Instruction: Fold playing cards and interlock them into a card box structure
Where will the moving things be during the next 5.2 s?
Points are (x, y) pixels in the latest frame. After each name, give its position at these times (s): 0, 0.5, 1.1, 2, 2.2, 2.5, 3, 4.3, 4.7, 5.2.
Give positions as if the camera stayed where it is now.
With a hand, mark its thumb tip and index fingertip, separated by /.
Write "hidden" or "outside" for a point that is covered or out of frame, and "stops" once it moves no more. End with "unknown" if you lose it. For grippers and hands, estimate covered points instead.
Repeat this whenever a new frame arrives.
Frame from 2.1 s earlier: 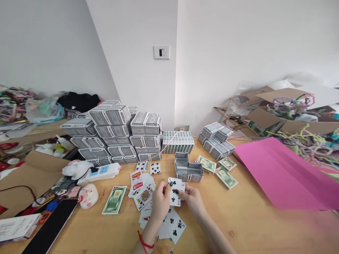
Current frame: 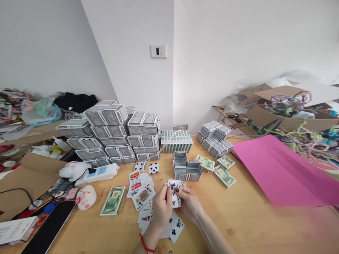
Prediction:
left hand: (170, 189)/(169, 200) (174, 190)/(175, 198) (168, 187)/(171, 190) (171, 190)/(175, 187) (171, 190)/(174, 189) (169, 191)/(171, 192) (172, 192)/(175, 192) (175, 188)/(173, 189) (171, 188)/(169, 188) (171, 194)/(172, 192)
right hand: (176, 190)/(178, 194) (183, 185)/(181, 192) (179, 190)/(175, 186) (183, 186)/(180, 187) (182, 186)/(181, 188) (180, 189)/(181, 189) (178, 187)/(180, 194) (182, 182)/(180, 188) (181, 183)/(178, 188) (178, 186)/(177, 189)

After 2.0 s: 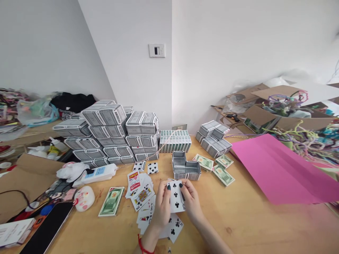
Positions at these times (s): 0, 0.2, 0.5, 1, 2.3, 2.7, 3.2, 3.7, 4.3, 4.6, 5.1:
pair of playing cards with five of clubs: (176, 195) (176, 196) (176, 196) (176, 197) (175, 190) (172, 187) (173, 191) (176, 192) (174, 188) (171, 191) (172, 192)
left hand: (170, 190)/(173, 186) (170, 189)/(173, 189) (168, 191)/(170, 192) (171, 192)/(174, 191) (174, 187)/(172, 188) (170, 187)/(168, 188) (170, 194)/(171, 192) (174, 196)/(174, 187) (171, 185)/(171, 186) (166, 184)/(166, 189) (167, 184)/(169, 189)
right hand: (181, 185)/(179, 187) (181, 186)/(180, 187) (179, 189)/(180, 189) (177, 187)/(179, 194) (181, 182)/(179, 188) (179, 183)/(177, 187) (177, 186)/(176, 188) (176, 192)/(175, 195) (181, 183)/(180, 185) (177, 186)/(177, 187) (179, 185)/(180, 190)

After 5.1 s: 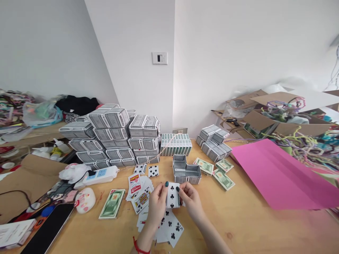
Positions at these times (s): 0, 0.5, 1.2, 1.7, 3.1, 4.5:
left hand: (168, 186)/(170, 192) (169, 190)/(172, 184) (168, 194)/(170, 193) (169, 193)/(172, 192) (169, 191)/(172, 186) (170, 192)/(172, 193)
right hand: (179, 187)/(181, 193) (180, 187)/(177, 188) (180, 191)/(178, 191) (176, 189)/(177, 195) (176, 193)/(173, 189) (182, 186)/(173, 194)

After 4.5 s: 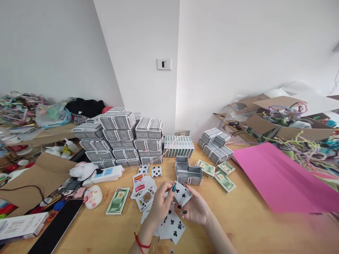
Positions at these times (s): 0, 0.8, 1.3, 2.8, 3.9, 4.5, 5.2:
left hand: (173, 190)/(175, 192) (174, 201)/(177, 196) (172, 200)/(179, 185) (175, 203)/(183, 186) (177, 204)/(177, 186) (177, 201)/(177, 184) (172, 198)/(175, 181)
right hand: (185, 185)/(175, 192) (182, 187)/(178, 184) (181, 186)/(181, 181) (180, 193)/(178, 189) (180, 199)/(181, 179) (182, 192)/(180, 177) (181, 187)/(178, 197)

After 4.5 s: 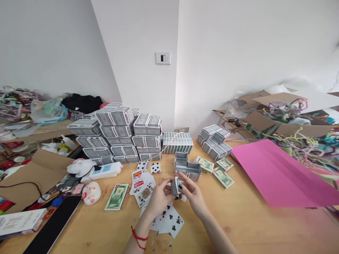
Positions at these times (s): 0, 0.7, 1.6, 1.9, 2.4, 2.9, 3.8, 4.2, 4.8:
pair of playing cards with five of clubs: (176, 187) (175, 187) (174, 184) (175, 183) (174, 187) (176, 191) (161, 178) stops
king of diamonds playing card: hidden hidden hidden hidden hidden hidden hidden (172, 189) (167, 180)
white playing card with black pips: hidden hidden hidden hidden hidden hidden (179, 191) (182, 184) (186, 179)
left hand: (175, 197)/(175, 180) (171, 194)/(174, 178) (169, 192)/(172, 175) (170, 192)/(172, 176) (170, 185)/(171, 183) (175, 191)/(176, 200) (163, 181)/(162, 180) (165, 184)/(167, 182) (159, 180)/(159, 178)
right hand: (180, 188)/(178, 173) (180, 183)/(177, 193) (180, 184)/(177, 190) (181, 183)/(177, 181) (177, 187)/(177, 190) (183, 184)/(180, 195) (181, 200)/(182, 189) (183, 190)/(183, 189) (186, 180)/(184, 180)

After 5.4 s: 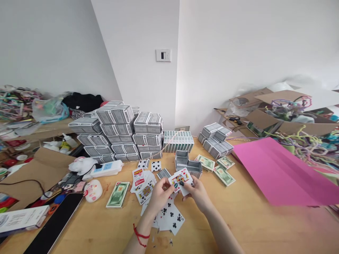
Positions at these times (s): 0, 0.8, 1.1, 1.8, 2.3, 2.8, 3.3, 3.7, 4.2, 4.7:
king of diamonds playing card: (180, 179) (178, 185) (178, 185) (179, 185) (179, 189) (176, 189) (175, 189) (173, 187) (176, 184) (175, 188)
white playing card with black pips: (185, 188) (187, 181) (186, 181) (188, 181) (186, 182) (184, 184) (183, 184) (179, 184) hidden hidden
right hand: (183, 183)/(183, 181) (183, 181)/(181, 185) (181, 182)/(181, 186) (182, 182)/(184, 188) (182, 184)/(183, 190) (180, 186)/(180, 192) (177, 186)/(177, 189) (177, 186)/(173, 189) (178, 187)/(177, 192) (182, 184)/(177, 183)

